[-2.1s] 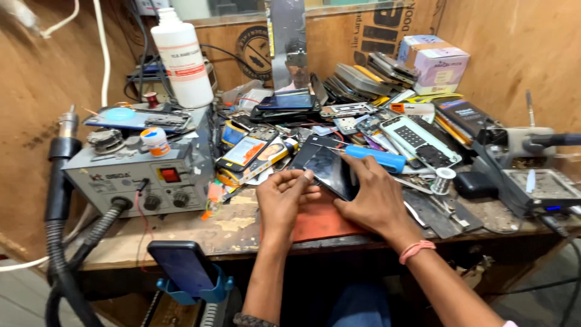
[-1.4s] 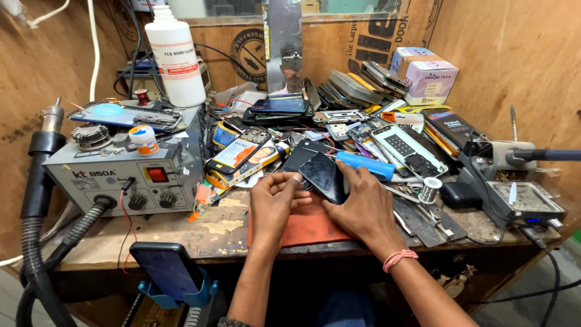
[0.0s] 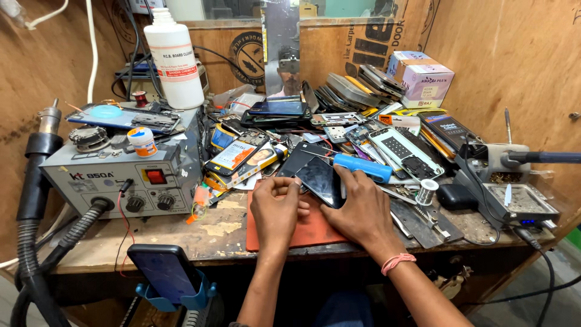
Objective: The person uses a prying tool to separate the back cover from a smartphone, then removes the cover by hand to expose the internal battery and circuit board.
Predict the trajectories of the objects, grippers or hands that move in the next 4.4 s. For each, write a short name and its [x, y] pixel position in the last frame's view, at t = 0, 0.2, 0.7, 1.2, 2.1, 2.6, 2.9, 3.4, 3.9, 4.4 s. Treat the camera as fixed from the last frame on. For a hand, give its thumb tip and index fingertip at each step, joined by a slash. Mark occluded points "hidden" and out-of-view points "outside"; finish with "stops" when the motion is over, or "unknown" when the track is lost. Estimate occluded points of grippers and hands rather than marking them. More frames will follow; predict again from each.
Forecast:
small SIM card tray: hidden hidden hidden hidden [302, 188] [304, 187] [300, 183] [270, 180] [264, 192] hidden
left hand: [297, 178]/[297, 184] [297, 180]/[298, 183] [297, 180]/[297, 183] [296, 182]/[297, 181] [294, 184]/[297, 181] [293, 184]/[296, 180] [291, 183]/[294, 179] [262, 178]/[260, 182] [254, 189]/[250, 190] [264, 173]/[265, 173]
right hand: [325, 205]/[338, 164] [323, 206]/[337, 165] [320, 205]/[337, 165] [313, 204]/[339, 166] [315, 203]/[341, 166] [315, 202]/[344, 164] [314, 200]/[346, 164] [313, 200]/[345, 165] [313, 200]/[344, 164] [310, 205]/[333, 164]

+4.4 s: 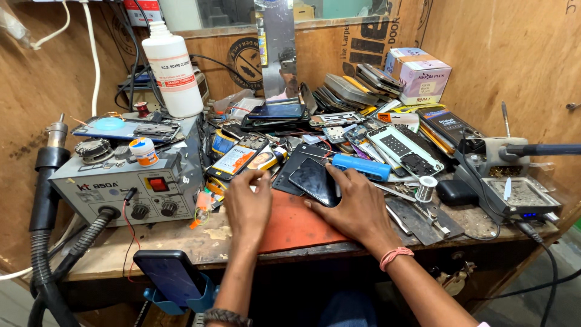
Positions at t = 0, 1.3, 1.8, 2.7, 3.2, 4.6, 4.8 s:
left hand: [263, 176]/[264, 176] [282, 178]/[299, 194] [285, 179]/[303, 198] [282, 176]/[305, 195] [284, 175]/[296, 184] [322, 206]/[312, 154] [324, 205]/[313, 157]
right hand: [308, 206]/[329, 165] [323, 207]/[316, 164] [323, 208]/[317, 167] [326, 209]/[317, 166] [329, 202]/[323, 156] [326, 182]/[332, 151] [327, 184]/[332, 153]

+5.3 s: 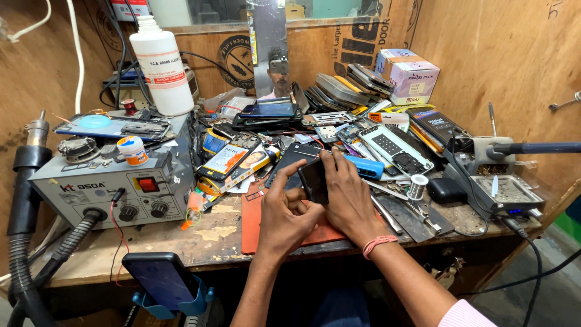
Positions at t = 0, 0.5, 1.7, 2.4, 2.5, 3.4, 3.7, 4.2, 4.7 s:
left hand: [316, 206]/[305, 162] [317, 205]/[304, 164] [310, 197]/[301, 171] [305, 190]/[296, 177] [305, 189]/[295, 178] [293, 184]/[291, 179] [292, 183]/[289, 181] [290, 183]/[288, 181] [287, 181]/[288, 180]
right hand: [321, 188]/[324, 150] [317, 190]/[324, 150] [323, 192]/[322, 154] [322, 191]/[319, 157] [323, 193]/[319, 157] [328, 196]/[316, 159] stops

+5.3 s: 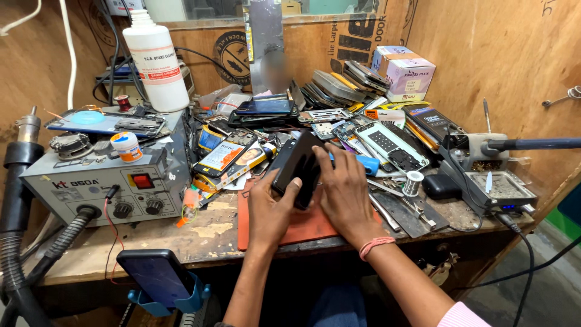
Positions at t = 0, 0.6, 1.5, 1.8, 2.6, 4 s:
black smartphone: [298, 169] [318, 158] [326, 158] [328, 158] [326, 159] [314, 169]
left hand: [299, 179]/[298, 172] [320, 195]/[311, 165] [312, 195]/[321, 176] [316, 197]/[327, 180] [312, 198]/[321, 187] [309, 193]/[306, 183]
right hand: [327, 180]/[317, 145] [317, 156]/[344, 136] [316, 160]/[335, 133] [314, 162]/[340, 130] [310, 167]/[338, 126] [307, 170]/[310, 143]

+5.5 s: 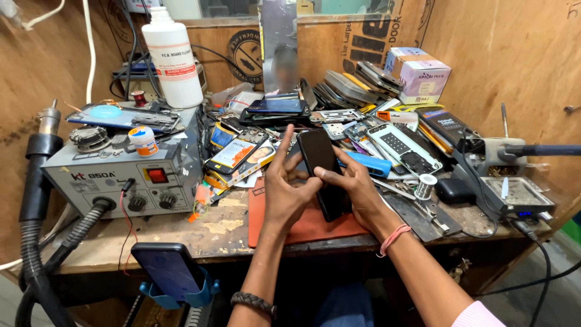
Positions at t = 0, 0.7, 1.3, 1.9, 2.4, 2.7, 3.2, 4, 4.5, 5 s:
black smartphone: [322, 174] [322, 174] [319, 177] [318, 179] [318, 182] [317, 183] [318, 181] [299, 152] [312, 153] [335, 162]
left hand: [317, 174]/[292, 123] [315, 171]/[296, 129] [302, 165]/[290, 136] [297, 164]/[286, 144] [286, 156]/[285, 148] [283, 154]/[284, 150] [283, 152]/[286, 150] [288, 154]/[277, 149] [310, 161]/[295, 162] [334, 183]/[331, 160]
right hand: [319, 173]/[318, 146] [317, 173]/[318, 144] [312, 179]/[310, 146] [311, 182]/[311, 147] [309, 185]/[309, 150] [309, 186]/[308, 151] [310, 186]/[310, 151] [337, 155]/[341, 147] [341, 148]/[334, 141] [343, 148]/[342, 141]

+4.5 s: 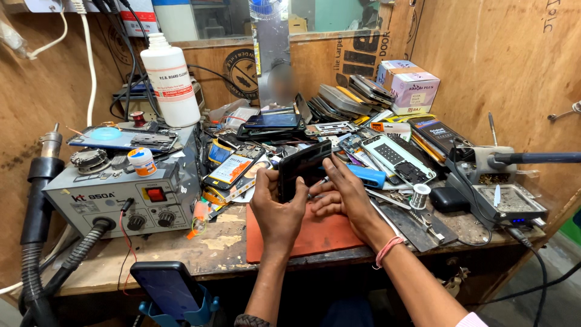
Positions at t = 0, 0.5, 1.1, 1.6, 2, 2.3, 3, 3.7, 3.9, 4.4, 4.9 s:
black smartphone: [304, 169] [327, 177] [333, 171] [328, 174] [327, 171] [331, 180] [315, 171] [320, 185] [317, 178] stops
left hand: [302, 178]/[288, 179] [326, 198]/[322, 175] [324, 200]/[321, 160] [327, 202]/[319, 162] [327, 202]/[318, 163] [301, 184]/[304, 171] [304, 181]/[302, 174] [317, 186]/[311, 173] [313, 180]/[306, 171] [314, 197]/[310, 152] [321, 202]/[314, 158]
right hand: [331, 164]/[326, 157] [334, 164]/[333, 156] [338, 160]/[335, 162] [334, 168]/[332, 161] [335, 174]/[328, 162] [334, 184]/[329, 167] [326, 180]/[338, 164] [343, 179]/[335, 168] [337, 178]/[333, 163] [318, 206]/[323, 147] [313, 207]/[321, 153]

